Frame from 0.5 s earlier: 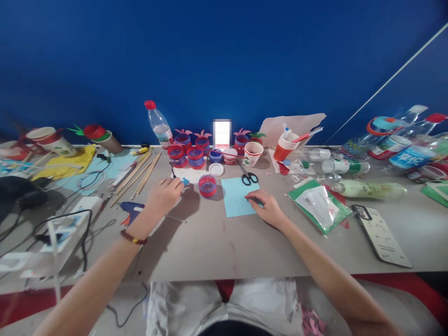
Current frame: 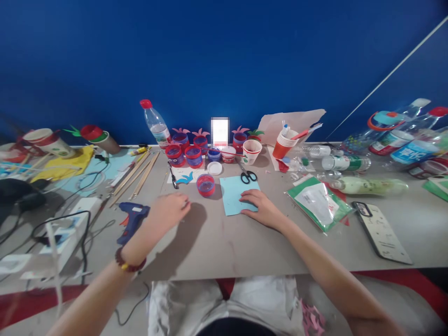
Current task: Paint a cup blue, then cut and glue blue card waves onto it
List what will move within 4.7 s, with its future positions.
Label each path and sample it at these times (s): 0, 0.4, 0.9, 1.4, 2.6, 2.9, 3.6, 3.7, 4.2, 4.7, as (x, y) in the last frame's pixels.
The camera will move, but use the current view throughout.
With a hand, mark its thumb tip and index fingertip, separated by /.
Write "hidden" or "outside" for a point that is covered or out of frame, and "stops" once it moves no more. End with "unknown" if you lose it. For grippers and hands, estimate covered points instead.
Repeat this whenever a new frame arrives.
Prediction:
left hand: (185, 198)/(183, 204) (230, 218)/(229, 212) (237, 214)/(236, 200) (236, 209)/(237, 201) (237, 206)/(238, 207) (241, 206)/(240, 208) (240, 207)/(239, 210) (240, 207)/(239, 210) (240, 204)/(238, 206) (239, 209)/(238, 200)
right hand: (241, 211)/(239, 201) (243, 204)/(241, 201) (245, 210)/(240, 198) (248, 208)/(246, 202) (258, 206)/(252, 205) (259, 206)/(254, 205) (260, 206)/(254, 205) (260, 206)/(254, 206) (251, 209)/(253, 208) (244, 208)/(241, 208)

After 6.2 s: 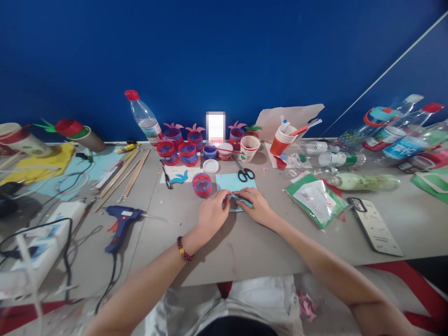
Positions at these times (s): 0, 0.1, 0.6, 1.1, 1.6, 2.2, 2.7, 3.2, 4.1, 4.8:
left hand: (226, 199)/(231, 197) (226, 200)/(231, 196) (226, 199)/(230, 193) (230, 205)/(234, 205) (227, 210)/(224, 207) (220, 208)/(221, 210) (220, 210)/(223, 211) (220, 212)/(226, 207) (220, 213)/(224, 208) (222, 217)/(226, 207)
right hand: (238, 202)/(232, 196) (237, 200)/(231, 195) (234, 198)/(230, 198) (236, 200)/(229, 196) (235, 201)/(235, 200) (230, 205)/(226, 202) (229, 205)/(228, 205) (229, 203)/(225, 203) (228, 203)/(225, 203) (230, 205)/(228, 207)

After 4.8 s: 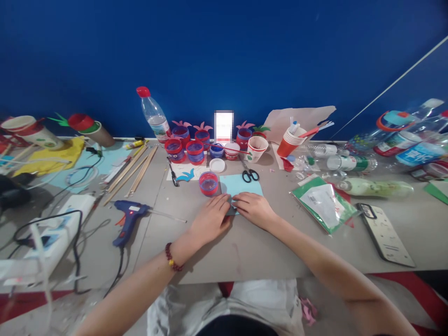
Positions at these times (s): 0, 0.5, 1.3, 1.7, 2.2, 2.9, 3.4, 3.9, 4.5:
light blue card sheet: (242, 189) (243, 194) (245, 198) stops
light blue card wave cutout: hidden hidden hidden hidden hidden (238, 214) (238, 215) (239, 215) (243, 205)
left hand: (227, 216)/(232, 207) (237, 225)/(238, 202) (236, 223)/(238, 200) (232, 214)/(234, 197) (232, 213)/(234, 196) stops
right hand: (236, 205)/(233, 206) (240, 214)/(239, 214) (241, 216)/(236, 214) (244, 214)/(236, 213) (244, 215)/(237, 213) (244, 215)/(236, 213) (243, 216)/(237, 215) (244, 217)/(238, 214) (249, 203)/(244, 203)

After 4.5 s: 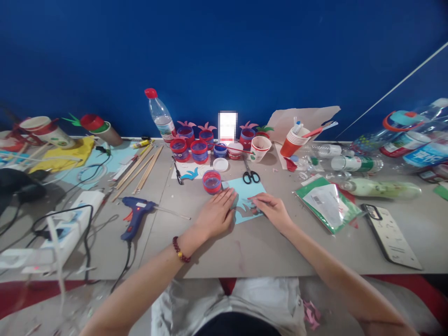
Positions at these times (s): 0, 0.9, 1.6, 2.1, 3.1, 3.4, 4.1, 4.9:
light blue card sheet: (246, 198) (249, 195) (249, 194) (249, 194) (250, 194) (251, 194) (249, 202) (266, 187)
left hand: (233, 209)/(237, 194) (244, 209)/(241, 214) (241, 213)/(240, 213) (238, 212)/(239, 213) (238, 210)/(239, 213) (237, 203)/(237, 211) (234, 201)/(235, 211) (235, 211)/(231, 218)
right hand: (252, 201)/(247, 202) (249, 205)/(242, 207) (247, 206)/(247, 207) (248, 204)/(248, 207) (251, 206)/(247, 202) (248, 211)/(241, 202) (255, 203)/(254, 199) (274, 189)/(271, 187)

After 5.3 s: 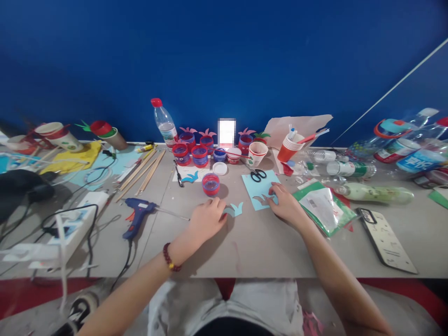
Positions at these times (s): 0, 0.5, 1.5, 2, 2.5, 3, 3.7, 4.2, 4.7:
blue hot glue gun: (140, 212) (148, 207) (165, 196) (245, 209) (267, 207) (270, 195) (266, 178) (262, 184) (262, 183)
right hand: (269, 197)/(268, 196) (270, 194)/(267, 195) (256, 216)/(253, 209) (236, 230)/(223, 220) (256, 222)/(245, 224) (261, 212)/(257, 225) (263, 188)/(252, 190) (257, 195)/(248, 194) (257, 194)/(249, 194)

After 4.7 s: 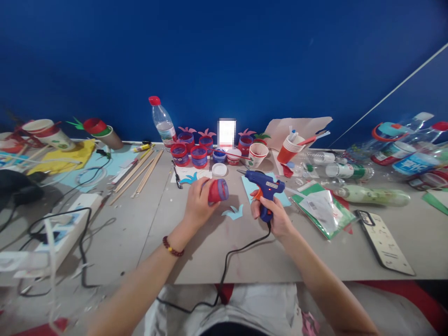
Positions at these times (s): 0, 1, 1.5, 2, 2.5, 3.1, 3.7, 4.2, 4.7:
blue hot glue gun: (266, 187) (265, 186) (268, 188) (260, 197) (257, 200) (254, 203) stops
red and blue painted cup: (218, 191) (227, 215) (219, 197) (216, 195) stops
left hand: (221, 198)/(214, 181) (221, 223)/(213, 212) (224, 194)/(220, 190) (221, 192)/(216, 186) (226, 195)/(218, 189) stops
right hand: (259, 197)/(251, 197) (259, 196)/(251, 197) (267, 194)/(253, 198) (251, 205)/(246, 203) (247, 206)/(246, 210) (245, 209)/(247, 216) stops

